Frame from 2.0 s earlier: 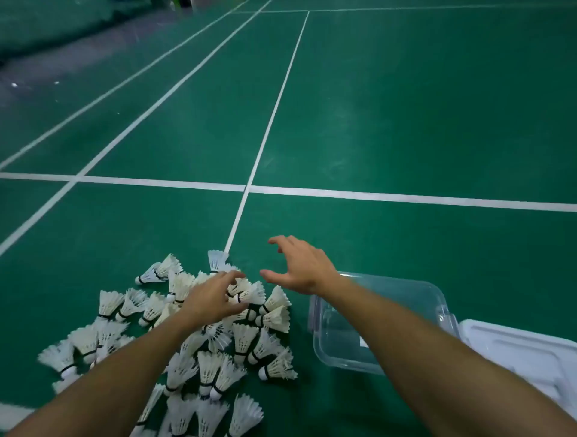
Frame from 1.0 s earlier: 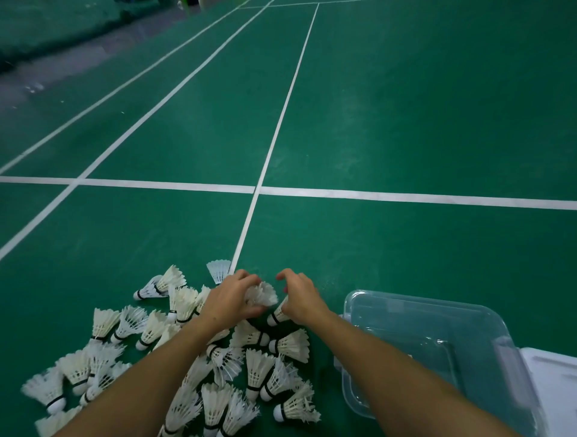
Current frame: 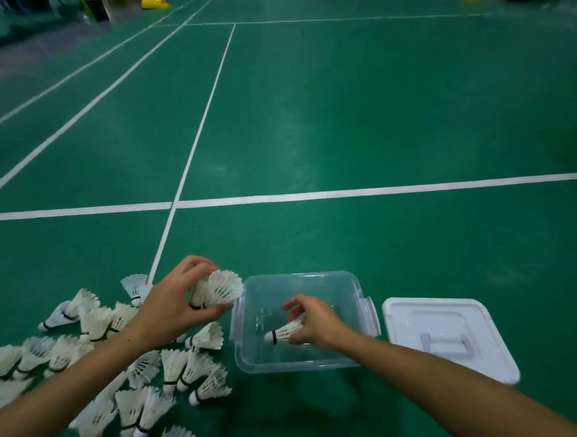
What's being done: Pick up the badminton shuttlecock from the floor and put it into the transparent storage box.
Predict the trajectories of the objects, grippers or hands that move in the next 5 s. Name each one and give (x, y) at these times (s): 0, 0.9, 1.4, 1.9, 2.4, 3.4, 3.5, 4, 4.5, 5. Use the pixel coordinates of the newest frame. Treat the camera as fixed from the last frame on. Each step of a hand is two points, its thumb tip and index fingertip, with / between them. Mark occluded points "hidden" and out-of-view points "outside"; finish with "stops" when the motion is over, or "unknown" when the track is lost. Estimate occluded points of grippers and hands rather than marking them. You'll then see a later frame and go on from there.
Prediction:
white feather shuttlecock: (285, 332) (275, 353) (275, 353) (275, 353) (275, 353) (275, 362) (275, 362) (273, 364) (270, 357) (270, 357)
white feather shuttlecock: (224, 287) (261, 301) (284, 313) (300, 343) (289, 349) (293, 351) (292, 352) (288, 357) stops
white feather shuttlecock: (202, 293) (245, 304) (253, 305) (261, 307) (255, 309) (314, 327) (313, 329) (301, 351) stops
left hand: (229, 307)/(221, 274) (266, 321)/(257, 296) (299, 333)/(287, 304) (277, 322)/(279, 297) (269, 320)/(273, 295) (303, 357)/(305, 308) (299, 355)/(305, 311) (291, 355)/(304, 325) (298, 340)/(301, 308) (152, 323)/(143, 291)
right hand: (291, 342)/(286, 309) (289, 304)/(292, 274) (295, 315)/(295, 306) (305, 338)/(301, 334) (297, 353)/(294, 337) (325, 331)/(330, 330) (325, 334)/(328, 333) (316, 363)/(313, 355) (310, 343)/(312, 323) (200, 303)/(192, 270)

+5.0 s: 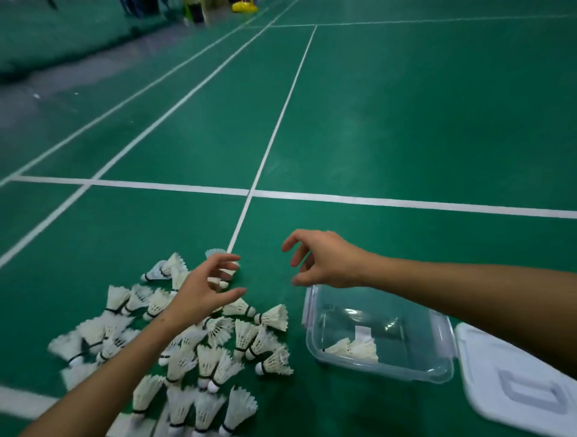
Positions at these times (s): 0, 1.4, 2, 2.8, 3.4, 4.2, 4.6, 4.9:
white feather shuttlecock: (273, 317) (256, 287) (409, 281) (410, 321) (395, 334) (364, 351) (385, 350) (385, 350)
white feather shuttlecock: (238, 307) (232, 278) (362, 307) (371, 345) (363, 345) (344, 326) (361, 319) (392, 310)
white feather shuttlecock: (217, 330) (212, 308) (317, 312) (331, 327) (320, 327) (306, 314) (316, 314) (348, 311)
left hand: (244, 291)/(240, 262) (227, 278)/(230, 269) (359, 289)/(373, 276) (369, 328)/(387, 338) (359, 335)/(368, 346) (343, 310)/(360, 306) (360, 308)/(373, 291) (399, 297)/(398, 282)
right hand: (293, 282)/(286, 251) (264, 298)/(260, 268) (422, 297)/(420, 258) (417, 329)/(412, 293) (408, 340)/(393, 300) (378, 367)/(362, 320) (362, 335)/(369, 287) (380, 328)/(382, 282)

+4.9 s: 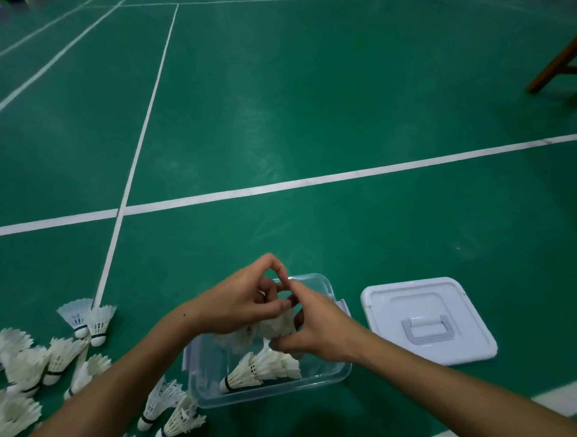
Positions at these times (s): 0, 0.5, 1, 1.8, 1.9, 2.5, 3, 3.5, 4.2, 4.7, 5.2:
white feather shuttlecock: (239, 376) (239, 376) (234, 376) (224, 380) (234, 380) (234, 380) (234, 380) (234, 380) (226, 381) (234, 382) (234, 382)
white feather shuttlecock: (288, 365) (288, 365) (276, 352) (274, 357) (276, 359) (287, 367) stops
white feather shuttlecock: (277, 324) (329, 310) (310, 332) (286, 356) (299, 365) (299, 365) (299, 365) (304, 363) (268, 345) (295, 357) (301, 360)
white feather shuttlecock: (234, 339) hidden hidden hidden hidden (269, 339) (295, 315) (330, 307) (285, 343) (310, 358) (311, 359)
left hand: (287, 301)/(283, 284) (289, 380)/(308, 353) (276, 363)/(283, 333) (282, 370)/(292, 343) (287, 372)/(297, 345) (284, 281)/(295, 292) (272, 281)/(286, 285) (312, 376)/(316, 337) (280, 364)/(292, 315) (306, 367)/(312, 337) (316, 356)/(307, 305)
right hand: (276, 343)/(272, 287) (318, 329)/(318, 293) (313, 349)/(301, 304) (290, 371)/(289, 304) (294, 352)/(296, 295) (269, 350)/(279, 279) (306, 323)/(304, 271) (342, 312)/(336, 275) (289, 355)/(283, 320) (313, 341)/(313, 290) (325, 299)/(324, 263)

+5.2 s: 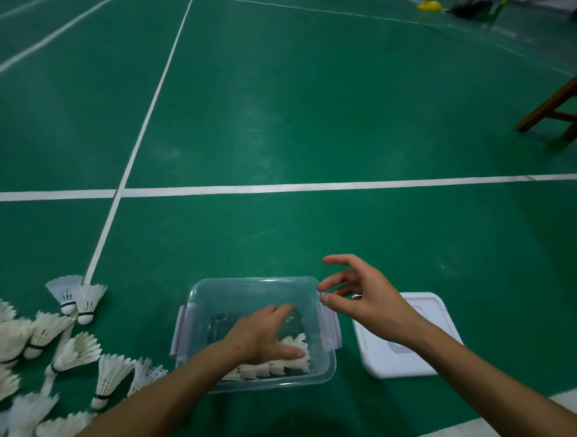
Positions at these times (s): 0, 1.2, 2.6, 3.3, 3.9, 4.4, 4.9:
white feather shuttlecock: (76, 353) (65, 356) (239, 318) (222, 329) stops
white feather shuttlecock: hidden (17, 420) (127, 305) (174, 291) (209, 304) (261, 311) (242, 328)
bluish-white shuttlecock: hidden outside (70, 400) (115, 365) (139, 355) (151, 350) (147, 357)
left hand: (305, 353)/(299, 304) (25, 429)/(25, 388) (132, 331)/(121, 319) (180, 311)/(167, 304) (217, 313)/(208, 304) (212, 298)/(212, 263) (198, 295)/(199, 273)
right hand: (323, 297)/(325, 263) (71, 361)/(62, 334) (252, 329)/(250, 307) (226, 343)/(225, 316) (220, 317)/(220, 305) (274, 312)/(274, 303) (248, 329)/(250, 322)

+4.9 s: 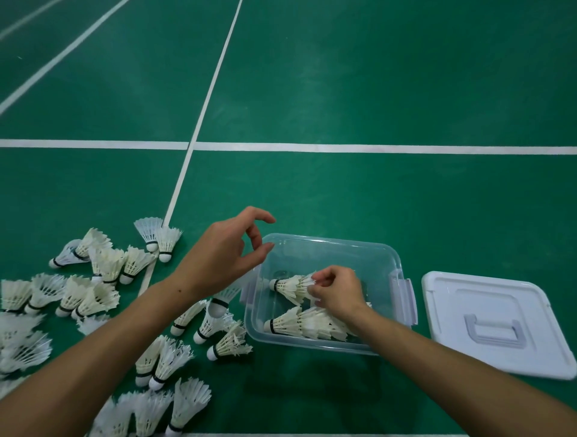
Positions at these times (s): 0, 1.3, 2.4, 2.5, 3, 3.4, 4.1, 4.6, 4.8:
bluish-white shuttlecock: (225, 298) (345, 280) (317, 283) (317, 283) (317, 292) stops
white feather shuttlecock: (188, 317) (188, 317) (188, 317) (188, 317) (188, 317) (188, 317) (172, 303) (274, 241) (351, 246)
white feather shuttlecock: (171, 362) (171, 362) (171, 362) (171, 362) (171, 362) (171, 362) (167, 351) (230, 281) (294, 271)
white feather shuttlecock: (149, 360) (149, 360) (149, 360) (149, 360) (149, 360) (149, 360) (144, 375) (199, 309) (253, 299)
left hand: (271, 247)/(274, 224) (312, 287)/(324, 262) (301, 287)/(314, 264) (304, 289)/(317, 260) (209, 275)/(202, 237) (114, 362)/(112, 322) (173, 362)/(161, 351) (235, 286)/(220, 276) (307, 281)/(290, 267)
right hand: (312, 290)/(315, 283) (357, 280)/(359, 284) (319, 295)/(325, 286) (322, 292)/(328, 279) (251, 276)/(251, 248) (142, 312)/(142, 281) (179, 298)/(161, 288) (289, 249)/(276, 219) (363, 258)/(357, 230)

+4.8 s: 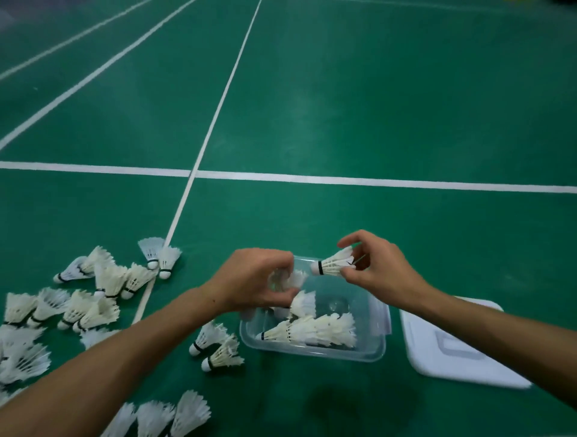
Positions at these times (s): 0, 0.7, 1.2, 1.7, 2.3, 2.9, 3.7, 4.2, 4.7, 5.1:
white feather shuttlecock: (334, 263) (346, 292) (320, 294) (311, 298) (315, 298) (319, 298) (313, 296) (315, 297) (318, 298) hidden
white feather shuttlecock: (287, 283) (288, 320) (285, 322) (292, 319) (304, 305) (353, 281) (337, 284) (317, 297) (329, 296) hidden
white feather shuttlecock: (252, 306) (271, 312) (264, 313) (268, 315) (264, 308) (267, 310) (270, 312) (279, 310) (289, 308) (309, 296)
left hand: (298, 291)/(283, 279) (306, 314)/(318, 294) (302, 312)/(308, 294) (310, 307)/(316, 282) (314, 315)/(321, 272) (324, 304)/(337, 280) (317, 296)/(315, 280) (318, 296)/(321, 283) (324, 270)/(329, 255) (325, 257)/(333, 253)
right hand: (344, 273)/(339, 250) (349, 296)/(349, 274) (324, 301)/(322, 276) (322, 307)/(317, 288) (319, 306)/(316, 292) (365, 286)/(365, 284) (344, 285)/(341, 286) (328, 301)/(324, 298) (328, 294)/(328, 275) (318, 296)/(323, 291)

